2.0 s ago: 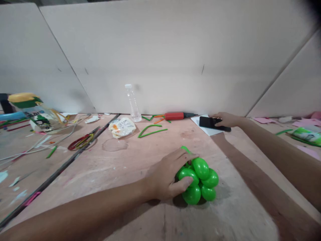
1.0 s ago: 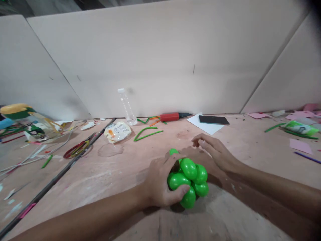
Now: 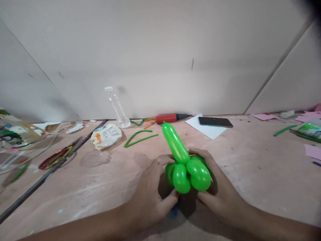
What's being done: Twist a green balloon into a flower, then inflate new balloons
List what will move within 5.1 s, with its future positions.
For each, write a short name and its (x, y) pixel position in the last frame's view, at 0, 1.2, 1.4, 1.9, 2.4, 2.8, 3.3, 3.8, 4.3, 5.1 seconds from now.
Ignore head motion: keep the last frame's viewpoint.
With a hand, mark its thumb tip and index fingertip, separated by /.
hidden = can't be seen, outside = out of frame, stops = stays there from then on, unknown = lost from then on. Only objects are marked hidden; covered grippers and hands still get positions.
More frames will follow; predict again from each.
green twisted balloon flower: (186, 166) (195, 187) (194, 185) (182, 167) (178, 170) (182, 175) (182, 176) (178, 161) (179, 161) (196, 127)
left hand: (178, 188)/(178, 165) (185, 189)/(176, 157) (181, 181)/(174, 156) (174, 166)/(165, 149) (172, 162)/(166, 155) (173, 165)/(164, 156) (174, 166)/(168, 152) (172, 167)/(160, 148) (174, 171)/(164, 149) (147, 142)/(147, 142)

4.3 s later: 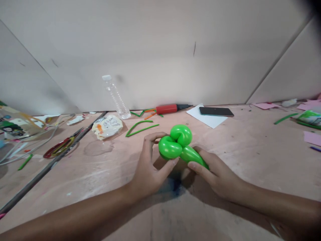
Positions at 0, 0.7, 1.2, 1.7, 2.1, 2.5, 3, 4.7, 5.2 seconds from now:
green twisted balloon flower: (181, 147) (197, 115) hidden hidden hidden hidden hidden hidden hidden
red and black balloon pump: (171, 108) (171, 108) (171, 108) (171, 108) (172, 108) (168, 110) (202, 209) (204, 218) (204, 207)
green uninflated long balloon: (138, 128) (138, 128) (138, 128) (138, 128) (138, 128) (148, 128) (145, 131) (157, 230) (146, 220)
left hand: (176, 157)/(166, 136) (148, 132)/(148, 132) (148, 133)/(148, 132) (147, 132)/(148, 132) (150, 129)/(150, 122) (149, 129)/(146, 122) (149, 131)/(146, 123) outside/(219, 237) outside/(213, 231)
right hand: (189, 161)/(188, 162) (199, 141)/(199, 147) unknown

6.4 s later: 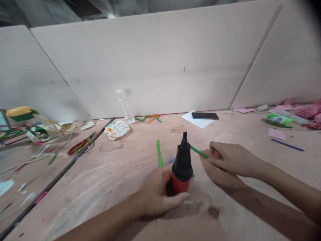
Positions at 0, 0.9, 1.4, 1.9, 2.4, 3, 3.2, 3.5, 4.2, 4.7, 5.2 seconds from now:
red and black balloon pump: hidden (182, 167) (182, 167) (182, 166) (184, 167) (184, 165) (187, 168) (192, 173) (193, 179) (194, 176) (195, 175)
green uninflated long balloon: hidden (160, 156) (159, 156) (160, 157) (159, 157) (156, 157) (156, 163) (175, 136) (176, 115) (166, 113) (172, 113)
thin green uninflated balloon: (200, 153) (201, 163) (225, 122) (247, 118) stops
right hand: (209, 156)/(218, 158) (210, 169)/(213, 169) (231, 123)/(234, 126) (205, 158)/(204, 161) (228, 123)/(233, 113) (188, 176)/(178, 146) (186, 167)/(177, 158) (190, 171)/(183, 162) (194, 194)/(186, 180) (195, 186)/(186, 173) (194, 188)/(185, 172)

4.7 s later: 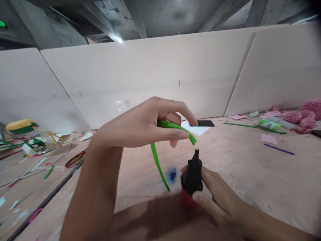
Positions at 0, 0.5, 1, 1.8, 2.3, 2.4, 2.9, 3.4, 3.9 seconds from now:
green uninflated long balloon: (163, 125) (169, 124) (171, 126) (175, 130) (177, 132) (177, 132) (177, 135) (179, 137) (179, 139)
left hand: (191, 134)/(195, 131) (193, 136)/(189, 139) (204, 139)/(190, 147) (211, 144)/(189, 148) (212, 146)/(188, 147) (211, 145)/(188, 147) (201, 149)/(192, 151) (200, 150)/(192, 152) (199, 155)/(192, 156)
right hand: (192, 192)/(184, 180) (192, 193)/(183, 179) (192, 194)/(184, 179) (191, 191)/(184, 179) (190, 190)/(186, 180) (190, 189)/(186, 181) (192, 188)/(184, 176) (192, 188)/(183, 171) (192, 188)/(181, 169)

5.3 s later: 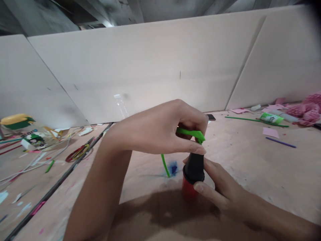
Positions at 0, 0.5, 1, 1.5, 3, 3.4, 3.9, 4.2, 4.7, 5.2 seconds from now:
green uninflated long balloon: (182, 131) (181, 131) (181, 131) (181, 132) (184, 127) (183, 128) (181, 124) (184, 126) (175, 121) (177, 118)
left hand: (204, 151)/(195, 151) (201, 148)/(196, 150) (200, 149)/(195, 151) (202, 151)/(195, 151) (200, 145)/(198, 150) (201, 147)/(198, 151) (197, 133)/(212, 125) (195, 138)/(202, 127) (201, 127)/(194, 136) (206, 122)/(192, 137)
right hand: (193, 182)/(184, 166) (192, 181)/(183, 165) (192, 180)/(184, 164) (193, 181)/(185, 168) (193, 180)/(185, 169) (192, 181)/(185, 170) (211, 143)/(202, 140) (197, 140)/(193, 146) (195, 141)/(189, 156) (195, 138)/(186, 158)

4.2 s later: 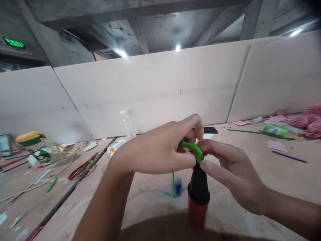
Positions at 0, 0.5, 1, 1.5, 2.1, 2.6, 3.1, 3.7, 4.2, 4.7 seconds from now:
green uninflated long balloon: (186, 145) (178, 140) (180, 137) (184, 135) (184, 138) (185, 138) (185, 137) (187, 140) (197, 153) (207, 143)
left hand: (197, 157)/(203, 146) (201, 146)/(196, 155) (205, 142)/(194, 155) (207, 141)/(195, 153) (210, 145)/(196, 158) (206, 147)/(199, 160) (205, 146)/(197, 155) (183, 141)/(190, 147) unknown
right hand: (199, 159)/(196, 164) (197, 159)/(192, 174) (197, 157)/(189, 178) (196, 159)/(188, 176) (197, 166)/(186, 175) (200, 159)/(188, 167) (194, 158)/(187, 177) (194, 160)/(191, 183) (194, 160)/(190, 179) (196, 153)/(199, 173)

